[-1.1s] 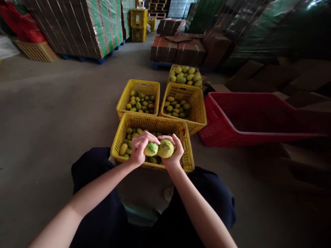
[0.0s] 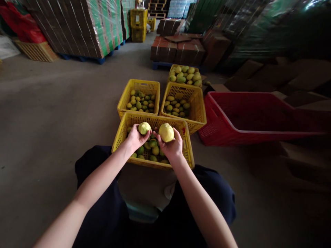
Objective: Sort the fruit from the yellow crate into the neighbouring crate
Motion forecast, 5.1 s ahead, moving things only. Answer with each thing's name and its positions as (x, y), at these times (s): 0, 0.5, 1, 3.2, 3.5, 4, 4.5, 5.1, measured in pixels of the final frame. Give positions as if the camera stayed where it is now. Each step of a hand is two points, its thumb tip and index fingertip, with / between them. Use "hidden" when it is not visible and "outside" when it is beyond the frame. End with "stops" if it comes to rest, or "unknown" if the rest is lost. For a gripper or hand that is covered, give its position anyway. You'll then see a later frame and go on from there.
small yellow-green lemon: (144, 128) (146, 129) (148, 128) (122, 146) hidden hidden hidden hidden
left hand: (140, 125)/(148, 124) (141, 123)/(148, 120) (142, 120)/(147, 114) (125, 156)/(125, 152) (128, 156)/(128, 152) (143, 168)/(143, 162) (130, 168)/(130, 163) (139, 141)/(138, 137)
right hand: (171, 129)/(164, 125) (170, 130)/(164, 130) (174, 124)/(170, 121) (169, 121)/(165, 125) (171, 132)/(167, 134) (167, 175)/(168, 169) (150, 187)/(153, 176) (161, 153)/(161, 150)

